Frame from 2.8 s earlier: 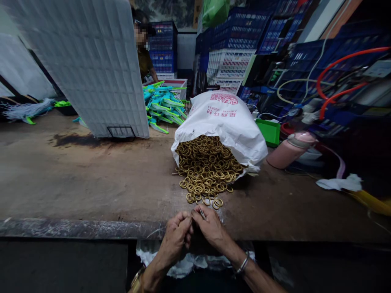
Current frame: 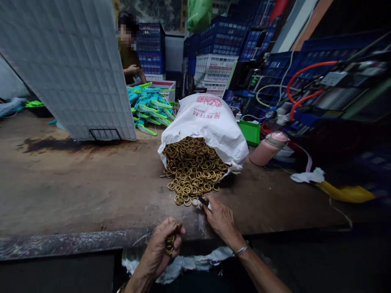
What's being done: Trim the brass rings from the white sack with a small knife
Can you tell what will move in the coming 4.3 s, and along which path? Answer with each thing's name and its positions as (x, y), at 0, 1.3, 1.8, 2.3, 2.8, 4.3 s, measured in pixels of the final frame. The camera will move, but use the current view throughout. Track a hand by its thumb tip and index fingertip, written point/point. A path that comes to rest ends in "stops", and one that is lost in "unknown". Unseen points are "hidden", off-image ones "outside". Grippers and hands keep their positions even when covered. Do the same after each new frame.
small knife: (205, 203) (186, 212) (186, 211) (185, 218) (191, 211) (197, 199)
handful of brass rings: (171, 240) (168, 229) (166, 227) (164, 228) (171, 235) (168, 238)
left hand: (177, 221)/(178, 227) (177, 221)/(179, 226) (177, 217)/(176, 228) (177, 218)/(174, 227) (180, 227)/(177, 236) (175, 223)/(174, 227)
right hand: (207, 206)/(206, 202) (177, 211)/(179, 220) (177, 213)/(180, 223) (187, 222)/(182, 222) (198, 220)/(190, 214) (200, 204)/(196, 203)

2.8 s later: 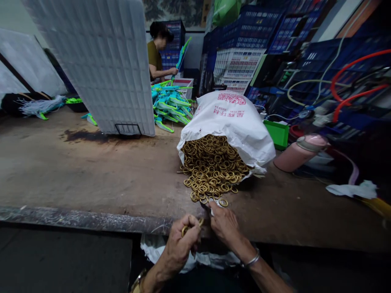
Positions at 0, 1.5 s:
small knife: (207, 209) (214, 198)
left hand: (199, 222)/(195, 231) (193, 217)/(192, 222)
right hand: (215, 219)/(205, 211) (217, 204)/(213, 202)

